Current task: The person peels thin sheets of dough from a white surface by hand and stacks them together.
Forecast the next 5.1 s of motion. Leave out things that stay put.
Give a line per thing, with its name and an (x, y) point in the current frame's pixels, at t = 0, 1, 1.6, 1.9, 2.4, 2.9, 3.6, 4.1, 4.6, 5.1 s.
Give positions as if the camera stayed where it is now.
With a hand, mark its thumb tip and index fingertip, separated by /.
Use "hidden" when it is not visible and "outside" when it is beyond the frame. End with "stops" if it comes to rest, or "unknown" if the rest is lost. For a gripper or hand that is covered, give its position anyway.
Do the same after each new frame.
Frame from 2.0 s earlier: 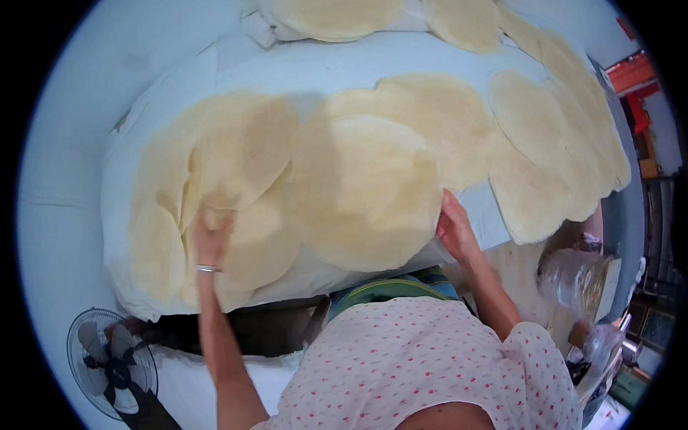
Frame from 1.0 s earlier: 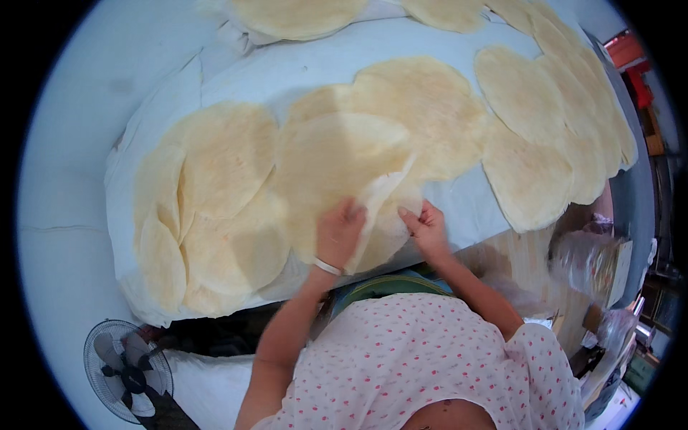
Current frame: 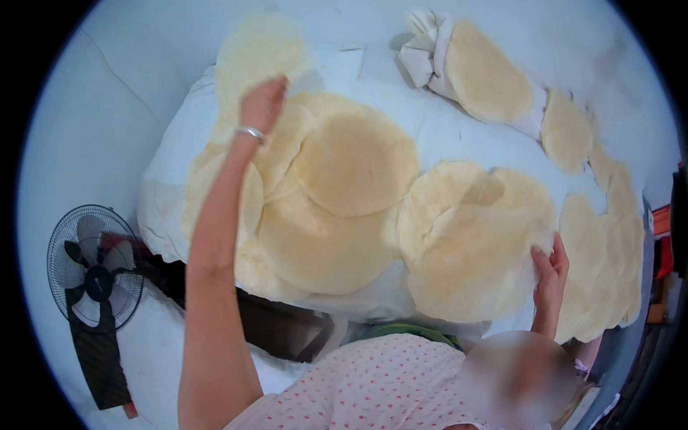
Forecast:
thin round dough sheet: (478, 263) (301, 187) (287, 209) stops
thin round dough sheet: (521, 199) (521, 199) (521, 199) (521, 199) (538, 234) (486, 242) (525, 207) stops
thin round dough sheet: (581, 231) (581, 231) (581, 231) (581, 231) (581, 231) (581, 231) (581, 231) (579, 237) (565, 211) (428, 256)
left hand: (285, 93)/(286, 88) (322, 252)/(326, 245) (362, 199)/(355, 182) (467, 225)/(458, 218) (508, 210)/(506, 212) (467, 277)/(469, 258) (415, 275)/(410, 254) (441, 276)/(441, 265) (457, 235)/(465, 239) (372, 229)/(371, 224)
right hand: (537, 249)/(543, 228) (349, 213)/(345, 204) (524, 285)/(525, 278) (552, 258)/(552, 259) (555, 256)/(555, 257) (515, 279)/(518, 260) (581, 275)/(586, 281) (605, 254)/(608, 253) (617, 194)/(619, 191) (495, 281)/(489, 269)

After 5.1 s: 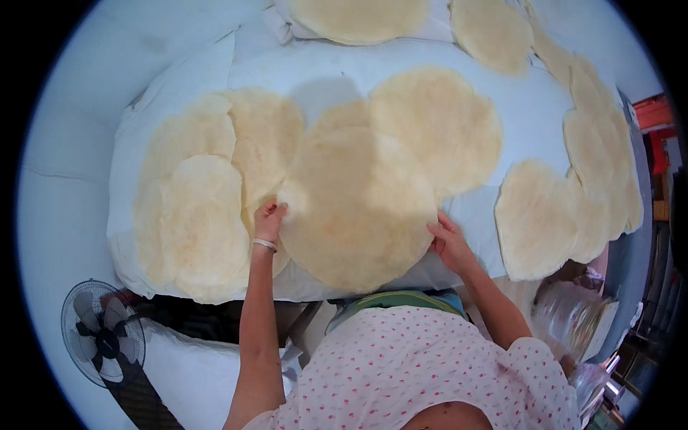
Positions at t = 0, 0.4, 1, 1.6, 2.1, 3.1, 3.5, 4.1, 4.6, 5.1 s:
thin round dough sheet: (358, 210) (353, 202) (340, 202) (262, 193) (117, 125) hidden hidden hidden hidden hidden
thin round dough sheet: hidden hidden (405, 190) (415, 181) (418, 173) (234, 181) stops
thin round dough sheet: (535, 218) (535, 218) (535, 218) (535, 218) (535, 218) (535, 218) (552, 212) (387, 184) (385, 200) (376, 194)
left hand: (283, 205)/(282, 200) (413, 217)/(397, 192) (391, 213)/(385, 212) (174, 194)/(178, 189) (117, 147)/(112, 144) (187, 257)/(183, 252) (330, 209)/(327, 192) (340, 233)/(348, 228) (320, 252)/(302, 238) (388, 238)/(386, 229)
right hand: (430, 225)/(423, 210) (426, 216)/(411, 204) (405, 205)/(403, 199) (465, 185)/(460, 179) (483, 164)/(476, 149) (398, 199)/(398, 176) (542, 227)/(544, 215) (422, 268)/(426, 267) (436, 246)/(437, 220) (423, 231)/(423, 218)

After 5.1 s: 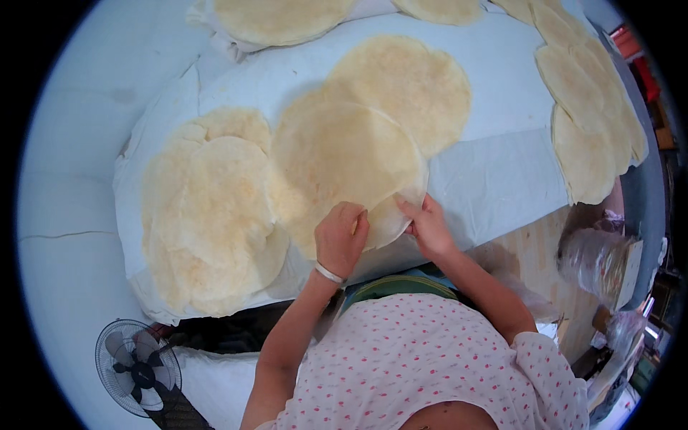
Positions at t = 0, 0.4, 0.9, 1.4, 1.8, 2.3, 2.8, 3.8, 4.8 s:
thin round dough sheet: (346, 177) (274, 165) (128, 220) (187, 251) (185, 259) hidden hidden hidden hidden
thin round dough sheet: (392, 215) (365, 207) (369, 193) (178, 182) (157, 163) (192, 171) (192, 171) (192, 171) hidden
thin round dough sheet: (566, 86) (566, 86) (566, 86) (566, 86) (566, 86) (566, 86) (566, 86) (398, 126) (479, 72)
thin round dough sheet: (583, 159) (583, 159) (583, 159) (583, 159) (583, 159) (583, 159) (564, 162) (601, 80) (573, 154)
left hand: (365, 218)/(361, 209) (200, 140)/(204, 143) (75, 230)/(78, 232) (220, 272)/(217, 269) (234, 285)/(228, 280) (300, 215)/(295, 204) (540, 85)/(535, 88) (343, 161)/(338, 153) (549, 150)/(540, 145)
right hand: (401, 202)/(400, 190) (420, 186)/(414, 173) (442, 174)/(438, 152) (123, 176)/(119, 151) (182, 142)/(182, 137) (513, 152)/(527, 128) (595, 197)/(596, 202) (635, 79)/(633, 64) (615, 112)/(623, 118)

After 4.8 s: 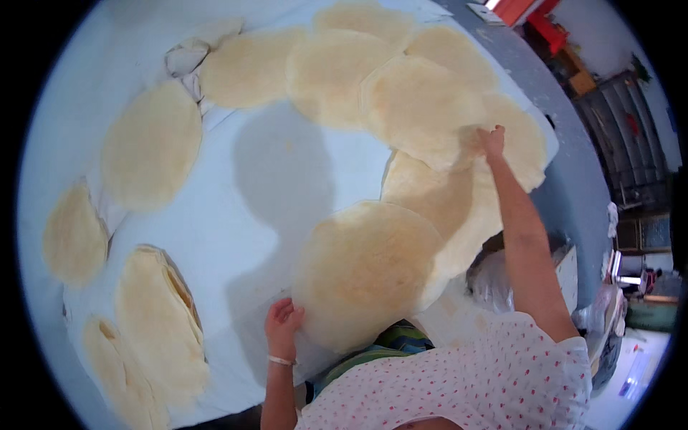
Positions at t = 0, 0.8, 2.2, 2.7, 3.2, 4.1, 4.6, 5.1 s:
thin round dough sheet: (368, 274) (115, 312) (176, 378) (176, 378) (176, 378) hidden hidden hidden
thin round dough sheet: (423, 110) (416, 79) (435, 219) (432, 215) (117, 363) (191, 396) stops
thin round dough sheet: (516, 140) hidden (492, 143) (480, 136) (531, 99) (164, 316) stops
thin round dough sheet: (333, 77) (333, 77) (333, 77) (333, 77) (333, 77) (333, 77) (333, 77) (325, 66)
thin round dough sheet: (454, 54) (454, 54) (454, 54) (454, 54) (454, 54) (454, 54) (439, 59) (461, 59)
left hand: (301, 311)/(294, 301) (139, 383)/(133, 375) (352, 270)/(344, 262) (396, 247)/(385, 234) (158, 417)/(138, 407) (269, 364)/(259, 349) (283, 126)/(279, 130) (287, 56)/(276, 54)
right hand: (478, 129)/(497, 127) (448, 29)/(449, 11) (529, 173)/(544, 171) (521, 167)/(519, 163) (547, 50)/(546, 22) (275, 283)/(251, 280) (475, 92)/(469, 93) (498, 80)/(498, 78)

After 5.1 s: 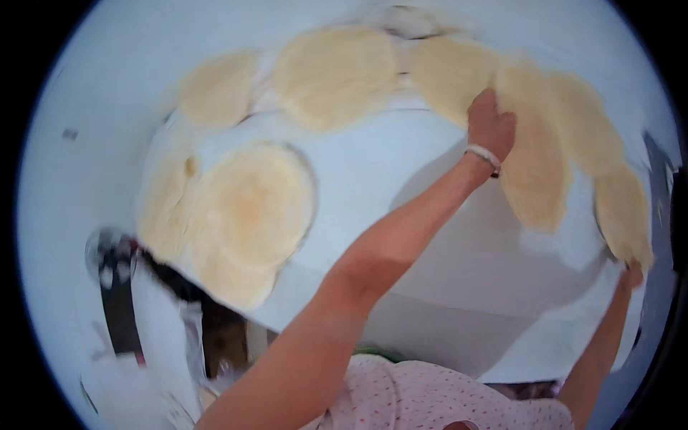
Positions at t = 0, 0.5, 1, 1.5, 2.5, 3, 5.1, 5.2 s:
thin round dough sheet: (532, 150) (154, 206) (217, 241) (217, 241) (217, 241) (217, 241) hidden hidden
thin round dough sheet: (623, 215) (609, 203) (211, 135) (226, 220) (321, 215) (260, 259) hidden hidden
thin round dough sheet: (586, 124) (586, 124) (586, 124) (586, 124) (573, 108) (241, 156) (343, 240) (384, 226)
left hand: (509, 111)/(500, 100) (162, 225)/(163, 212) (206, 241)/(210, 224) (259, 253)/(258, 246) (269, 262)/(267, 252) (308, 271)/(300, 253) (299, 259)/(302, 248) (299, 263)/(302, 251)
right hand: (633, 258)/(634, 255) (649, 130)/(649, 128) (202, 79)/(198, 65) (371, 158)/(372, 150) (601, 132)/(605, 128) (247, 35)/(265, 18) (507, 275)/(527, 215) (459, 301)/(470, 274)

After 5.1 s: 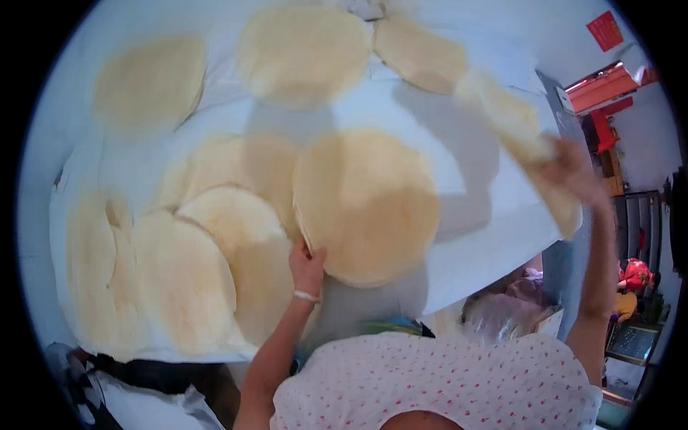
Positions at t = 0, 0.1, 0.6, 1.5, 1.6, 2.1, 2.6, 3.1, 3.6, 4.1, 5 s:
thin round dough sheet: (516, 140) (504, 137) (475, 197) stops
small stack of dough sheets: (421, 56) (421, 56) (424, 46) (402, 186) (395, 192) (408, 190) (402, 195) (407, 197) (380, 188) (362, 175) (340, 174)
thin round dough sheet: hidden hidden hidden hidden hidden hidden (424, 188) (421, 191) (492, 176) (574, 127) (425, 119)
small stack of dough sheets: (304, 56) (304, 56) (304, 56) (304, 56) (304, 56) (304, 56) (304, 56) (304, 56) (304, 56) (304, 56) (327, 33)
left hand: (323, 239)/(318, 227) (325, 243)/(320, 230) (299, 248)/(283, 225) (319, 171)/(352, 165) (331, 183)/(358, 180) (368, 173)/(389, 176) (365, 183)/(378, 179) (357, 185)/(363, 171) (309, 180)/(318, 162) (304, 146)/(312, 129) (296, 0)/(282, 5)
right hand: (561, 147)/(551, 120) (524, 185)/(517, 168) (412, 76)/(414, 60) (474, 219)/(460, 205) (462, 243)/(441, 233) (374, 185)/(376, 162) (397, 179)/(393, 168) (388, 180)/(391, 159) (530, 146)/(525, 132) (591, 86)/(585, 63) (343, 211)/(334, 213)

